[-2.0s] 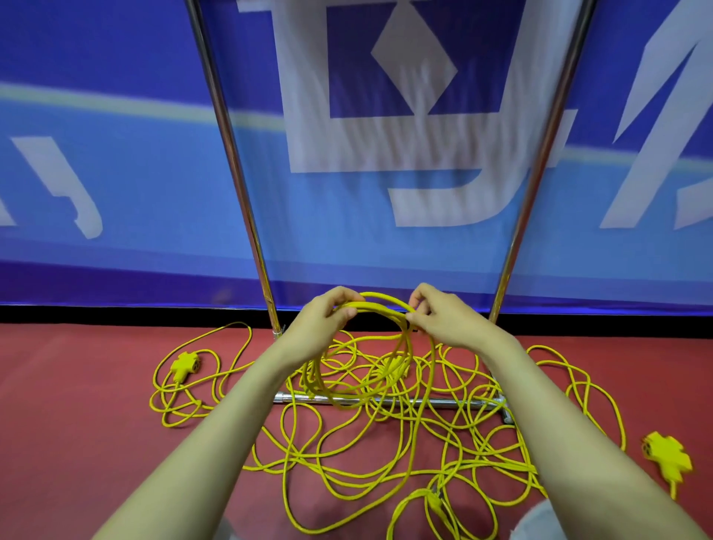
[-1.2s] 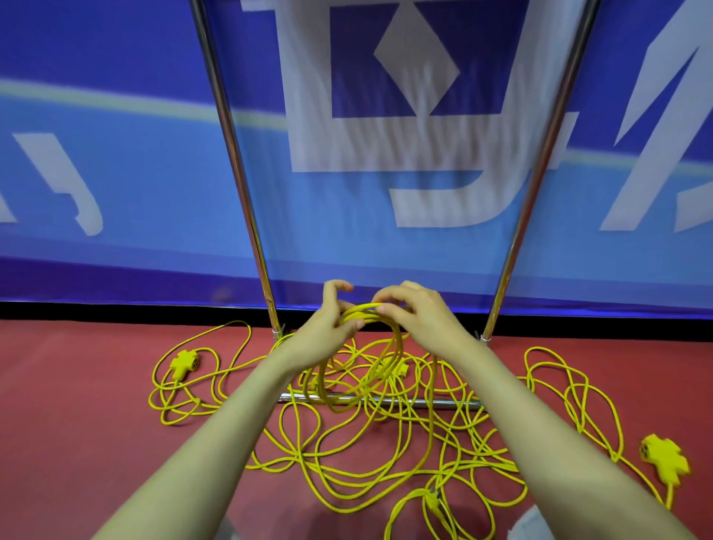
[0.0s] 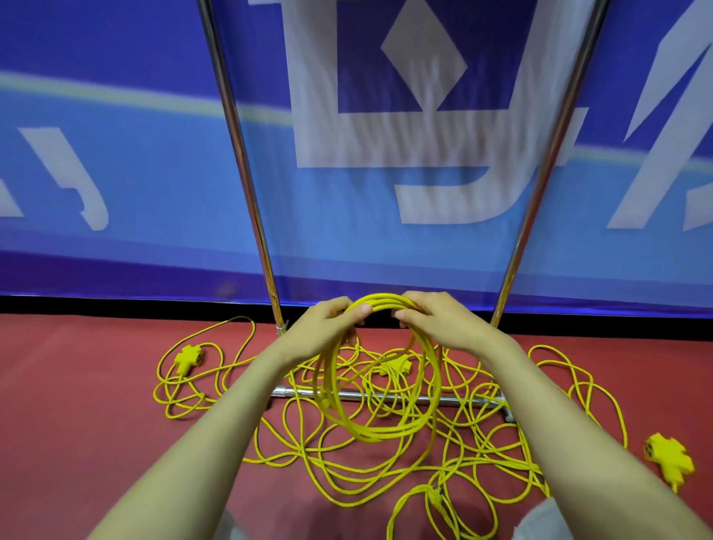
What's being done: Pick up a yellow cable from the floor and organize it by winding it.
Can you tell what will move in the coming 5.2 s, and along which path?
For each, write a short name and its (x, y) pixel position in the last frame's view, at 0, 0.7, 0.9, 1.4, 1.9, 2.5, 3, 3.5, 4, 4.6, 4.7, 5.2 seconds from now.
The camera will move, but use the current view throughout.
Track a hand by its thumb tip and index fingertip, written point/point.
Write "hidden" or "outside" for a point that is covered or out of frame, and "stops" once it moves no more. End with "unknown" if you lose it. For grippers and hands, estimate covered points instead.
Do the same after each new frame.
yellow extension cable: (377, 367) (377, 357) (379, 343) (355, 362) (361, 363) (357, 362) (346, 362) (375, 360) (344, 346) (335, 337) (339, 330) (336, 330)
left hand: (371, 305)/(359, 323) (378, 320)/(384, 318) (367, 298)/(377, 292) (363, 320)/(374, 322) (366, 319)/(370, 322) (362, 309)/(370, 309) (372, 320)/(383, 328) (388, 307)/(390, 313) (346, 292)/(340, 274) (320, 289)/(330, 272) (317, 281)/(327, 264) (300, 280)/(307, 273)
right hand: (396, 311)/(400, 321) (409, 304)/(403, 297) (416, 301)/(420, 271) (391, 300)/(391, 305) (408, 282)/(402, 290) (404, 310)/(404, 309) (425, 270)/(424, 271) (421, 282)/(423, 282) (399, 306)/(401, 305) (434, 322)/(424, 319) (430, 333)/(417, 329) (418, 383)/(391, 380)

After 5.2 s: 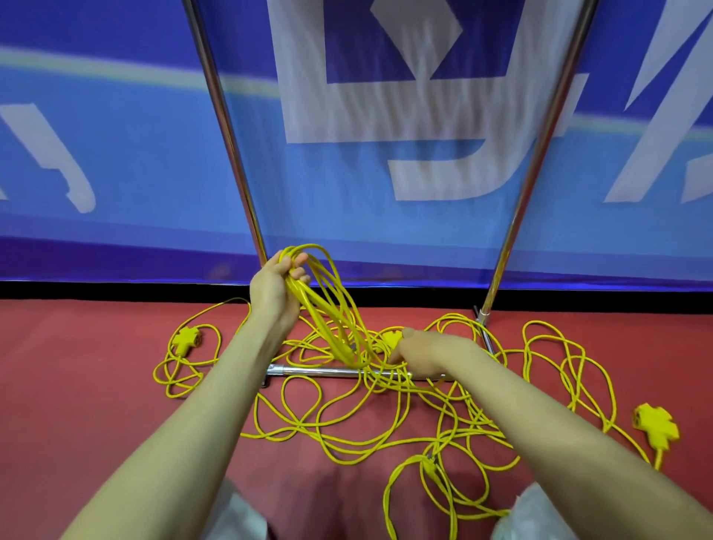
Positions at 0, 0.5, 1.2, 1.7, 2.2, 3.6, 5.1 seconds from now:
yellow extension cable: (329, 310) (331, 310) (343, 324) (357, 321) (350, 327) (343, 322) (356, 353)
left hand: (290, 260)/(297, 252) (289, 264)/(292, 260) (309, 272)/(312, 269) (336, 262)/(343, 257) (359, 278)/(364, 262) (324, 266)/(343, 256) (374, 310)/(384, 298)
right hand: (411, 359)/(385, 358) (399, 353)/(377, 346) (387, 352)/(410, 336) (364, 329)/(391, 312) (364, 299)/(371, 283) (384, 304)/(392, 307) (409, 283)/(408, 272)

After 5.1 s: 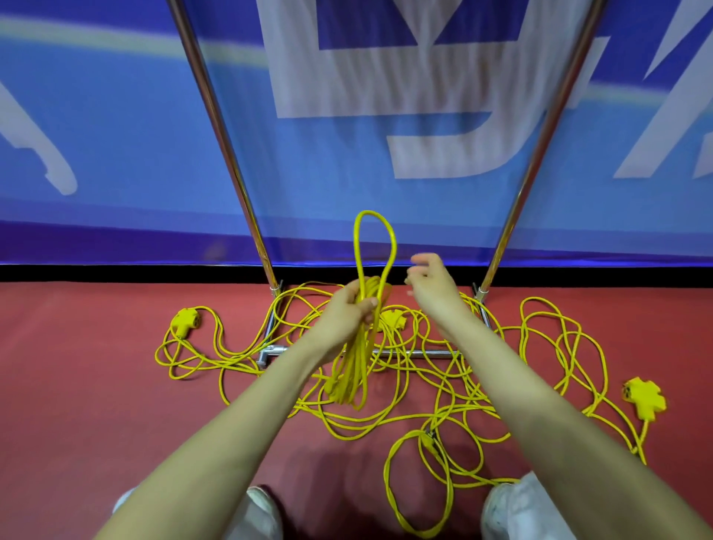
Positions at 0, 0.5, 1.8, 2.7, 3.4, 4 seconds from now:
yellow extension cable: (356, 345) (332, 311) (334, 290) (343, 311) (361, 314) (363, 331)
left hand: (375, 301)/(384, 289) (342, 266)/(346, 251) (293, 242)/(291, 228) (317, 256)/(315, 252) (354, 260)/(352, 246) (374, 275)/(378, 267)
right hand: (410, 272)/(408, 259) (383, 287)/(375, 292) (410, 351)/(394, 343) (363, 344)/(385, 313) (384, 321)/(374, 298) (377, 289)/(407, 270)

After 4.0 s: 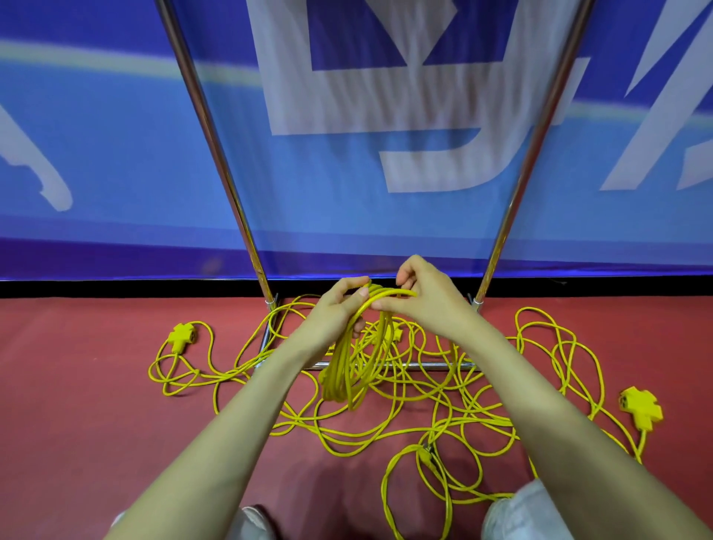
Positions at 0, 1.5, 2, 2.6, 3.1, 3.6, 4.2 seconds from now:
yellow extension cable: (356, 345) (319, 328) (346, 314) (336, 342) (360, 347) (349, 326) (315, 308)
left hand: (368, 289)/(372, 281) (313, 286)/(327, 271) (290, 250)/(300, 242) (365, 317)/(363, 296) (372, 304)/(366, 286) (346, 274)/(337, 265) (277, 250)/(282, 250)
right hand: (371, 303)/(400, 284) (432, 280)/(427, 282) (420, 326)/(423, 329) (408, 267)/(405, 253) (402, 279)/(401, 296) (385, 293)/(380, 302) (427, 344)/(406, 340)

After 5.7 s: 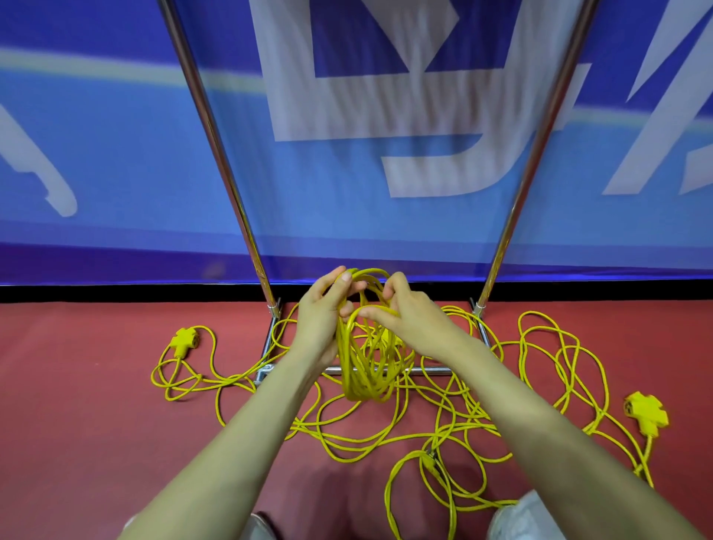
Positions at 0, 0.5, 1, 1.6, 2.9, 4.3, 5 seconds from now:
yellow extension cable: (368, 336) (359, 346) (349, 331) (387, 371) (322, 340) (316, 310) (342, 322)
left hand: (347, 275)/(347, 269) (377, 302)/(368, 276) (346, 283)/(342, 259) (409, 339)/(407, 308) (330, 288)/(314, 280) (264, 255)/(257, 253) (292, 260)/(295, 265)
right hand: (358, 310)/(387, 296) (373, 297)/(389, 286) (407, 294)/(412, 296) (416, 244)/(416, 252) (463, 310)/(459, 304) (399, 362)/(359, 336) (362, 348)/(388, 337)

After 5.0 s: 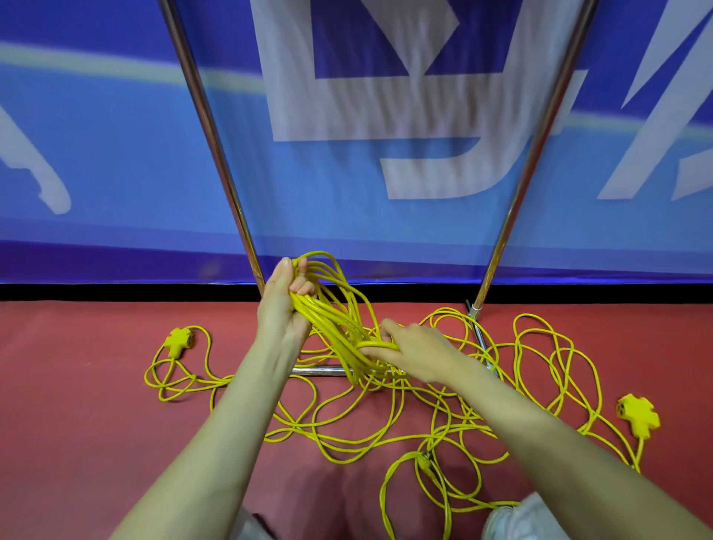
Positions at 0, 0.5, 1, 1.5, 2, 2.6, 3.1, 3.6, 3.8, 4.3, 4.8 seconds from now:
yellow extension cable: (340, 323) (355, 338) (345, 342) (369, 353) (335, 348) (326, 327) (384, 364) (361, 347) (356, 345) (322, 330) (321, 307)
left hand: (291, 260)/(293, 265) (333, 267)/(333, 266) (358, 283)/(354, 272) (384, 309)/(378, 285) (361, 298)/(353, 296) (324, 273)/(320, 268) (401, 331)/(387, 307) (373, 294)/(355, 282) (361, 285)/(345, 277) (306, 271)/(312, 256) (265, 251)/(272, 243)
right hand: (360, 350)/(386, 338) (355, 338)/(362, 312) (386, 319)/(374, 294) (384, 308)/(395, 303) (424, 264)/(430, 269) (446, 277)/(446, 282) (417, 256)/(409, 262) (368, 343)/(362, 340) (377, 312)/(372, 314) (439, 315)/(433, 307) (433, 349)/(420, 345)

